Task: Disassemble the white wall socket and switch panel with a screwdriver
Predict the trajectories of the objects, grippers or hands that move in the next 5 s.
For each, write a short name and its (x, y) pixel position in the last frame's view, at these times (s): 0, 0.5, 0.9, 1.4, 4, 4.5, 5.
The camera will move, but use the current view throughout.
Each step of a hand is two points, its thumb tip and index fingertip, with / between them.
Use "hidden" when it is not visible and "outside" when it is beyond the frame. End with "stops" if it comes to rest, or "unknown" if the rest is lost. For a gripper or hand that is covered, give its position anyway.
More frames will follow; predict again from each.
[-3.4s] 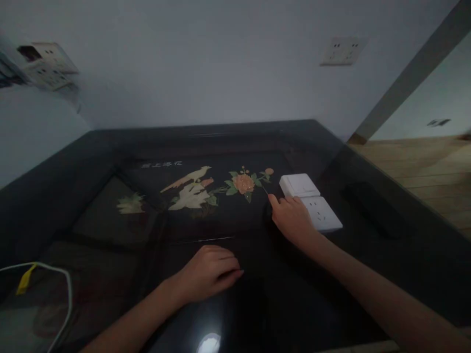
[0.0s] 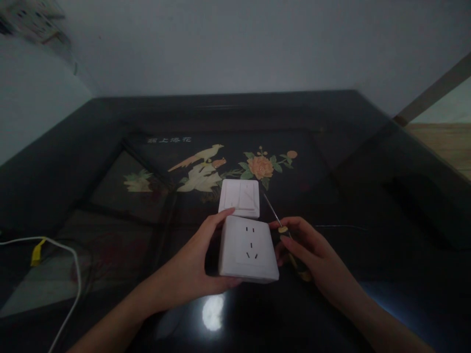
yellow and black screwdriver: (286, 238) (284, 239) (295, 234) (341, 235) outside hidden hidden
white wall socket box: (249, 250) (237, 299) (239, 300) (236, 303) hidden (242, 305) (239, 311)
left hand: (239, 279)/(235, 210) (241, 264)/(251, 246) (243, 258)/(254, 241) (231, 295)/(232, 255) unknown
right hand: (277, 234)/(273, 228) (279, 240)/(274, 219) (303, 226)/(286, 219) (311, 238)/(315, 216) outside/(110, 347) unknown

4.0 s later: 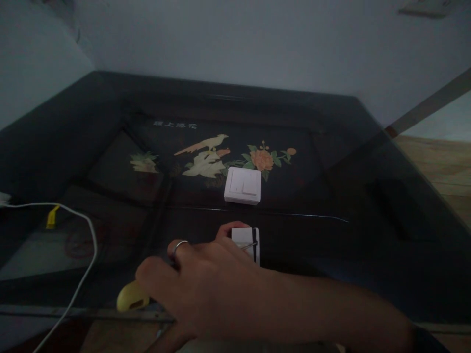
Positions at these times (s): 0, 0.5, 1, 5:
yellow and black screwdriver: (158, 285) (345, 206) (376, 282) (168, 352)
right hand: (139, 307)/(149, 280) (375, 179)/(355, 210) (467, 280)/(400, 304) outside

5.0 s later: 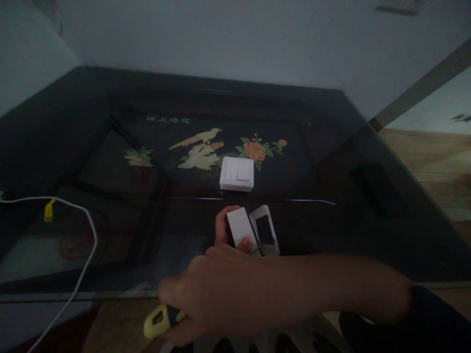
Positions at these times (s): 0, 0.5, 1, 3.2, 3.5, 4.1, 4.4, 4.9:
yellow and black screwdriver: (175, 313) (313, 201) (307, 233) (308, 229) (299, 221) (277, 202) (279, 197) (278, 193)
white wall socket box: (242, 230) (261, 230) (248, 230) (247, 213) (242, 218) (242, 220) (249, 219) (247, 209)
white socket cover frame: (265, 231) (277, 209) stops
left hand: (255, 236)/(238, 211) (250, 236)/(234, 208) (223, 250)/(202, 220) (243, 243)/(238, 212) (242, 242)/(238, 211) (241, 250)/(245, 207) (248, 240)/(256, 200) (234, 216)/(244, 206)
right hand: outside/(177, 321) (293, 211)/(288, 197) (301, 231)/(299, 221) (281, 222)/(283, 218) unknown

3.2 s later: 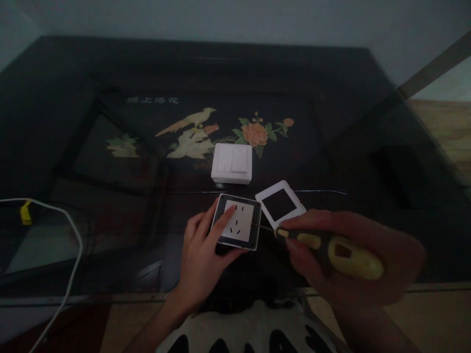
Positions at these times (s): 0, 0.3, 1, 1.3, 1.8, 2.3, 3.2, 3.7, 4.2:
yellow and black screwdriver: (320, 247) (308, 238) (276, 214) (278, 210) (277, 208) (274, 218) (280, 220) (271, 210) (260, 217)
white wall socket box: (237, 222) (230, 228) (226, 238) (234, 240) (233, 225) (238, 228) (246, 243) (246, 243) (236, 232)
white switch panel box: (232, 163) (232, 163) (232, 163) (232, 163) (232, 163) (232, 163) (243, 152) (251, 145) (251, 145)
left hand: (240, 241)/(233, 208) (240, 239)/(234, 208) (238, 250)/(240, 204) (244, 241)/(254, 196) (229, 213)/(239, 202) (228, 212)/(239, 201) unknown

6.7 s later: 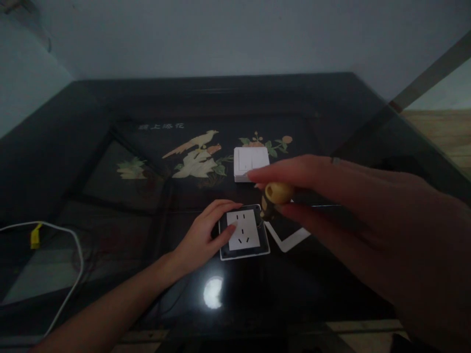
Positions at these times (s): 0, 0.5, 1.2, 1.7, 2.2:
left hand: (234, 224)/(241, 208) (235, 225)/(242, 207) (222, 209)/(233, 203) stops

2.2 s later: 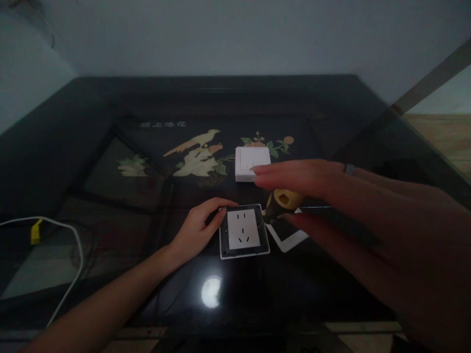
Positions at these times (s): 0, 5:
yellow and black screwdriver: (280, 202) (268, 199)
right hand: (285, 206)/(245, 189) (261, 201)/(243, 189)

